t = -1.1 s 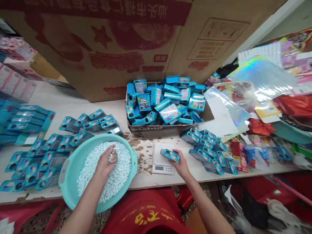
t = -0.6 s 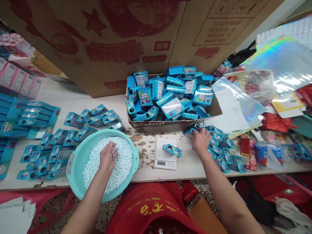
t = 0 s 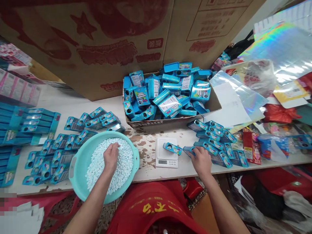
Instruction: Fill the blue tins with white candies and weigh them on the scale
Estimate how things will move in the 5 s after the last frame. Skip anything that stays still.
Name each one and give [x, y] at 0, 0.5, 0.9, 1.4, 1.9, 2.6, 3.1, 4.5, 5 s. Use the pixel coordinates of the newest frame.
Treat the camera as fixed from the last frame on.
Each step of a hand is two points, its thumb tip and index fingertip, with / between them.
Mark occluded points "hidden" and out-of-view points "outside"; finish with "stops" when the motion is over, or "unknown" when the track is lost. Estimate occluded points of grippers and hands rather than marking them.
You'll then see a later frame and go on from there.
blue candy tin: [172, 148] [172, 148] [172, 148] [172, 148] [172, 148] [174, 148] [172, 148] [34, 131] [42, 132]
blue candy tin: [190, 151] [188, 151] [189, 149] [189, 149] [189, 150] [188, 149] [189, 149] [174, 153] [174, 152]
left hand: [118, 142]/[119, 146] [147, 137]/[147, 145] [171, 128]/[171, 138] [165, 125]/[166, 135] [154, 141]/[153, 141] [174, 149]/[172, 143] [155, 136]/[153, 135] [29, 133]/[32, 133] unknown
right hand: [191, 151]/[193, 152] [188, 152]/[190, 152] [189, 151]/[190, 151] [189, 151]/[190, 151] [189, 151]/[191, 151] [189, 151]/[190, 151] [189, 151]/[190, 151] [178, 160]/[187, 145] [193, 165]/[198, 157]

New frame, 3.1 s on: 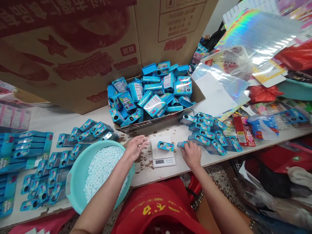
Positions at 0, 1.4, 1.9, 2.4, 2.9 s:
blue candy tin: [166, 146] [24, 155] [31, 154] [39, 154] [39, 154]
blue candy tin: [183, 145] [168, 151] stops
left hand: [145, 138]/[143, 137] [18, 158]/[21, 158] unknown
right hand: [182, 146]/[184, 146] [169, 158]/[176, 141] [186, 159]/[190, 150] [173, 160]/[178, 149] [167, 158]/[173, 146]

